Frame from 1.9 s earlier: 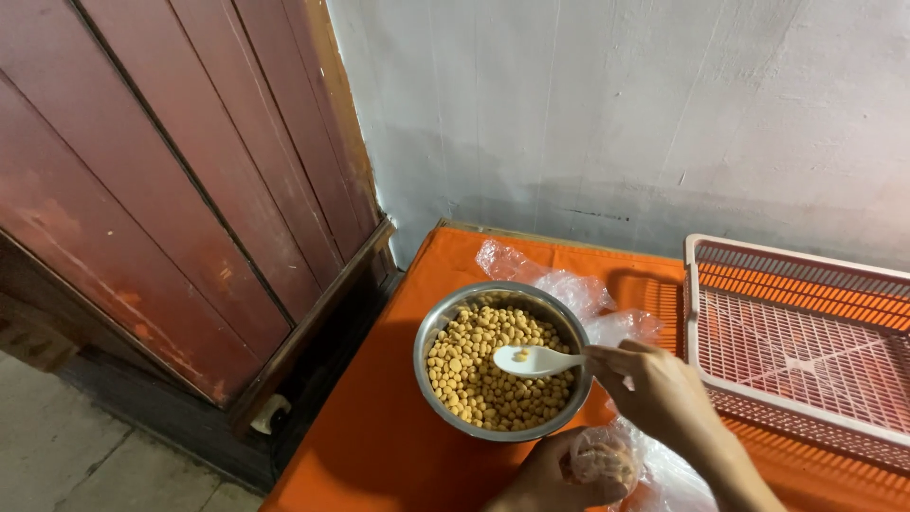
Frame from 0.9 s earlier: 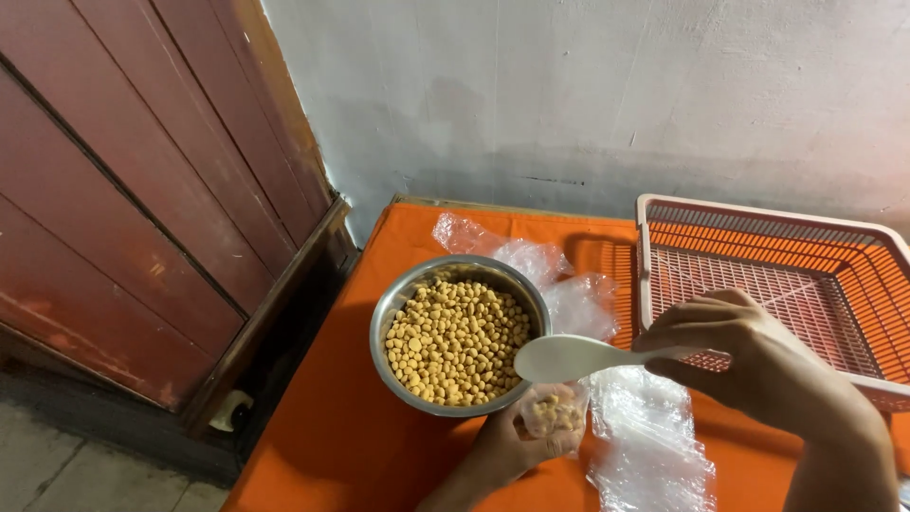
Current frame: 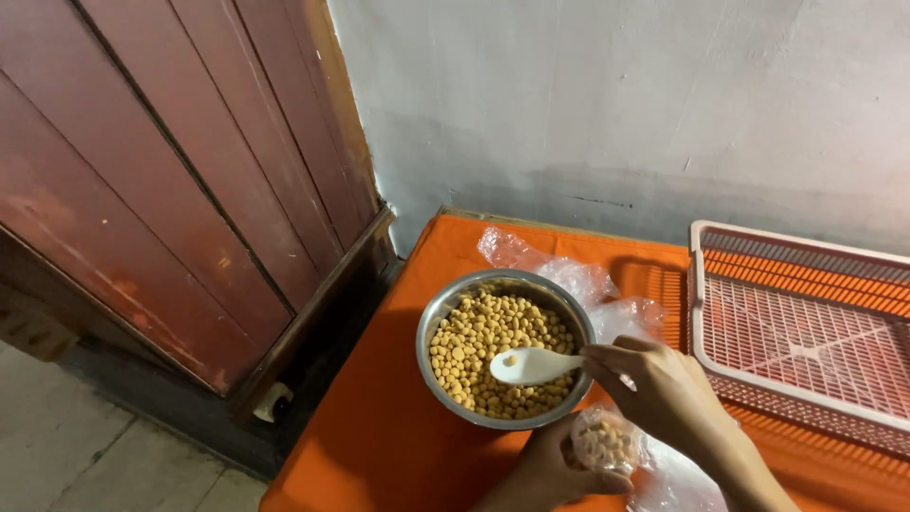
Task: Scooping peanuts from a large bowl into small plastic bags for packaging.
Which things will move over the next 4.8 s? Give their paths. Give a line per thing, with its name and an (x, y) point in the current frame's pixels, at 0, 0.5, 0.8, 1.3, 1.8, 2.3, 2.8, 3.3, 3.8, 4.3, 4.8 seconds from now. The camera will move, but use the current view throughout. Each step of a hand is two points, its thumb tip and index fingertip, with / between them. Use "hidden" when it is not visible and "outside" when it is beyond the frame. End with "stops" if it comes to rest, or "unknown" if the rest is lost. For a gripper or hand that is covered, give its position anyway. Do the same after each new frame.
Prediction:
white plastic spoon: (552, 366) (546, 352) (587, 343) (649, 386) (529, 366) (580, 352) (602, 344) (596, 339) (634, 373) (559, 365) (528, 381)
clear plastic bag of peanuts: (606, 442) (599, 444) (589, 433) (592, 434) (602, 452) (602, 453) (597, 443) (596, 443) (592, 441) (592, 446) (597, 453)
left hand: (627, 479)/(610, 429) (618, 468)/(602, 443) (609, 458)/(593, 412) (612, 454)/(597, 414) (617, 474)/(609, 436) (624, 478)/(626, 440) (615, 460)/(606, 430) (616, 461)/(613, 421) (610, 457)/(605, 416) (614, 466)/(610, 431) (614, 472)/(607, 446)
right hand: (587, 367)/(582, 352) (580, 359)/(576, 345) (632, 357)/(619, 331) (700, 403)/(687, 381) (565, 370)/(558, 356) (608, 369)/(599, 346) (642, 363)/(634, 340) (634, 360)/(627, 338) (689, 389)/(671, 367) (593, 375)/(582, 362) (556, 397)/(549, 373)

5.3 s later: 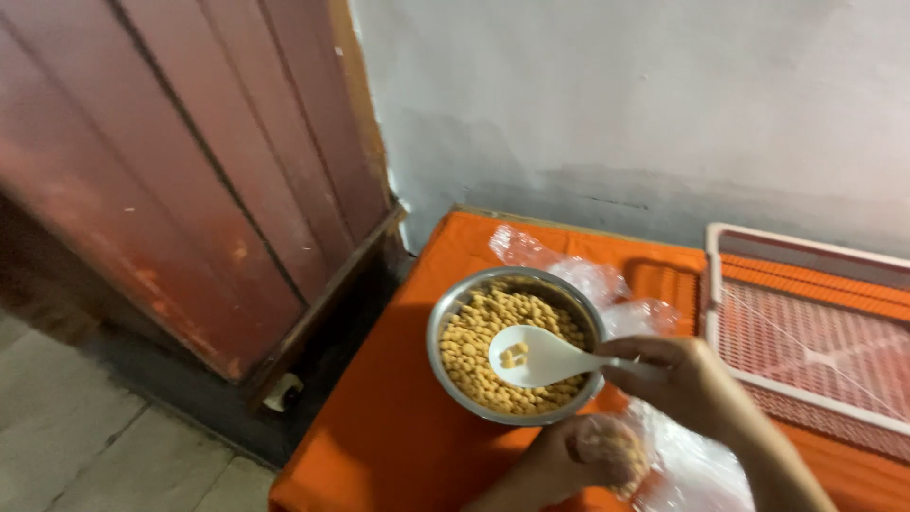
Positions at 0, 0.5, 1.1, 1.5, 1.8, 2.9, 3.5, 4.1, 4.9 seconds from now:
white plastic spoon: (563, 360) (661, 385) (548, 367) stops
clear plastic bag of peanuts: (611, 452) (604, 436) (616, 445) (622, 488) outside outside outside outside (631, 503)
left hand: (632, 472)/(629, 443) (618, 456)/(615, 409) (632, 479)/(634, 435) outside/(612, 488) outside/(616, 511) outside outside outside outside/(652, 500)
right hand: (609, 378)/(599, 359) (718, 406)/(704, 385) (623, 470)/(608, 407) (642, 495)/(619, 443) outside/(622, 478) outside/(661, 465) outside/(670, 492) outside/(751, 454) (660, 509)/(659, 501)

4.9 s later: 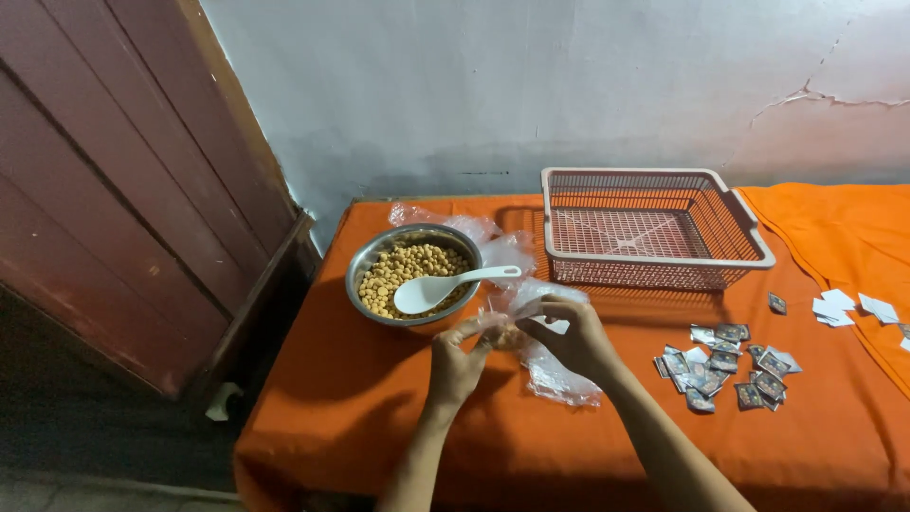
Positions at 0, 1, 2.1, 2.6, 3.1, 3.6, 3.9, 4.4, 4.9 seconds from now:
clear plastic bag of peanuts: (499, 331) (501, 370) (496, 359) (498, 359) (499, 356) (500, 349) (501, 352) (520, 358) (540, 385)
left hand: (509, 330)/(510, 324) (479, 406)/(474, 392) (482, 361)/(478, 362) (491, 374)/(485, 353) (484, 353)/(484, 350) (485, 349)/(479, 338) (487, 351)/(485, 331) (508, 332)/(523, 343) (520, 385)/(531, 358)
right hand: (517, 330)/(515, 325) (528, 416)/(523, 391) (512, 379)/(518, 364) (512, 382)/(511, 369) (520, 361)/(515, 343) (515, 359)/(511, 335) (511, 368)/(508, 339) (514, 367)/(522, 347) (557, 382)/(571, 358)

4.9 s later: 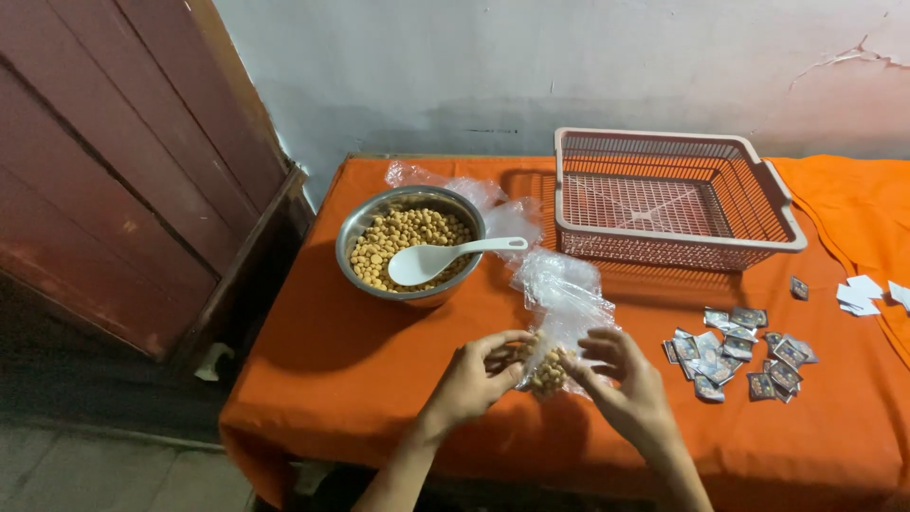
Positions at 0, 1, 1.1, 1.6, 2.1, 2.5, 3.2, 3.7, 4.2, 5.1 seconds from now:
clear plastic bag of peanuts: (545, 370) (529, 385) (527, 383) (527, 379) (525, 379) (524, 380) (520, 382) (507, 392) (504, 393) (513, 391)
small printed label: hidden hidden hidden hidden (678, 346) (673, 348) (581, 365) (527, 369) (515, 365) (515, 379)
left hand: (523, 369)/(536, 340) (525, 373)/(529, 337) (524, 369)/(531, 344) (516, 366)/(519, 349) (515, 367)/(520, 350) (515, 370)/(520, 352) (511, 367)/(511, 346) (510, 375)/(511, 368) (497, 382)/(507, 357) (501, 381)/(508, 354)
right hand: (563, 367)/(578, 341) (546, 372)/(543, 354) (560, 373)/(559, 349) (734, 370)/(732, 363) (685, 349)/(684, 335) (686, 352)/(678, 332) (589, 362)/(588, 345) (530, 385)/(504, 353) (513, 378)/(498, 344) (530, 393)/(516, 360)

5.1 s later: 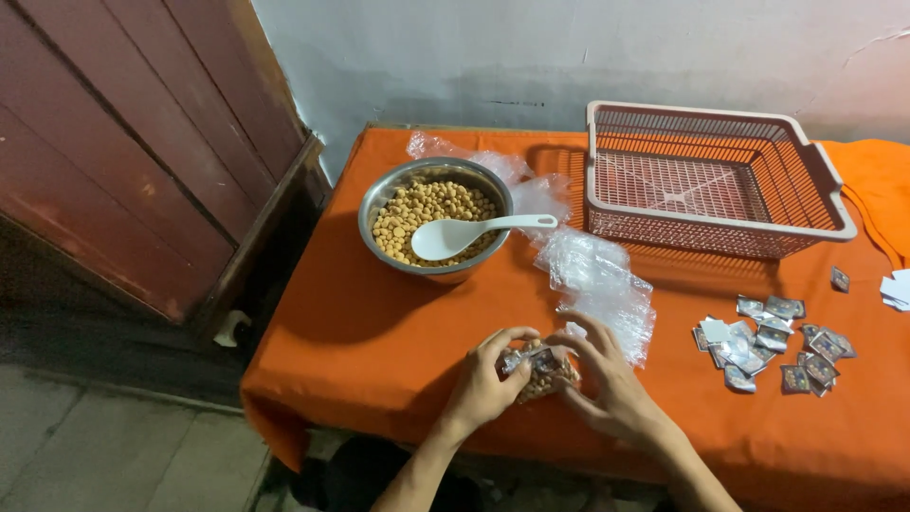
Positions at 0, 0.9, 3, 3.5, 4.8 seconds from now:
clear plastic bag of peanuts: (543, 374) (543, 371) (618, 146) stops
left hand: (529, 363)/(537, 336) (552, 393)/(528, 322) unknown
right hand: (558, 376)/(545, 342) (553, 388)/(524, 324) (624, 149)/(626, 130) (645, 185)/(641, 185) (681, 394)/(656, 301)

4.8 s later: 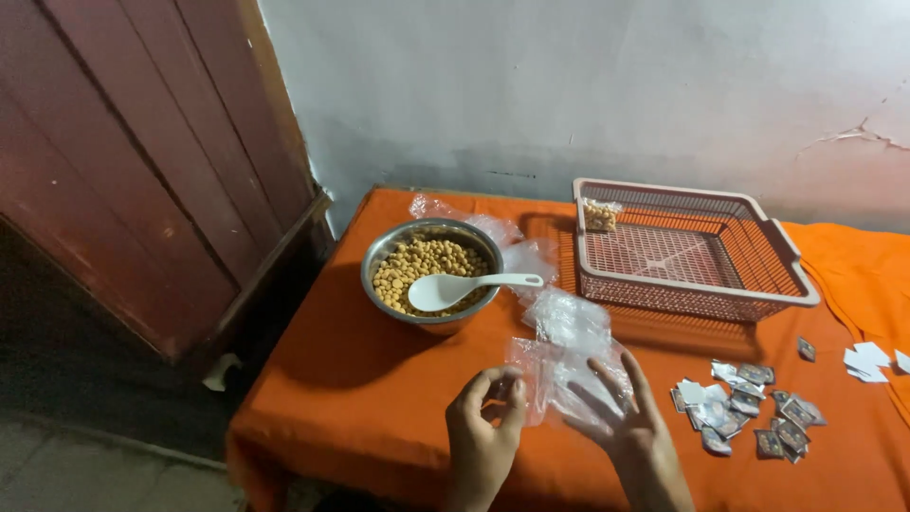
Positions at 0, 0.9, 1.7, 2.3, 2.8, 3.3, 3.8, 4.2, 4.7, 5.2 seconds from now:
empty clear plastic bag: (552, 381) (509, 427) (485, 411) (516, 402) (505, 412) (533, 442) (515, 425) (503, 407) (497, 411) (496, 417)
left hand: (518, 384)/(521, 378) (446, 409)/(430, 393) (503, 479)/(501, 462) (514, 477)/(507, 469) (499, 468)/(497, 460) (511, 475)/(510, 483) (514, 475)/(501, 486) (486, 460)/(487, 482) (495, 452)/(472, 436) (488, 446)/(479, 449)
right hand: (637, 434)/(621, 352) (575, 382)/(575, 389) unknown

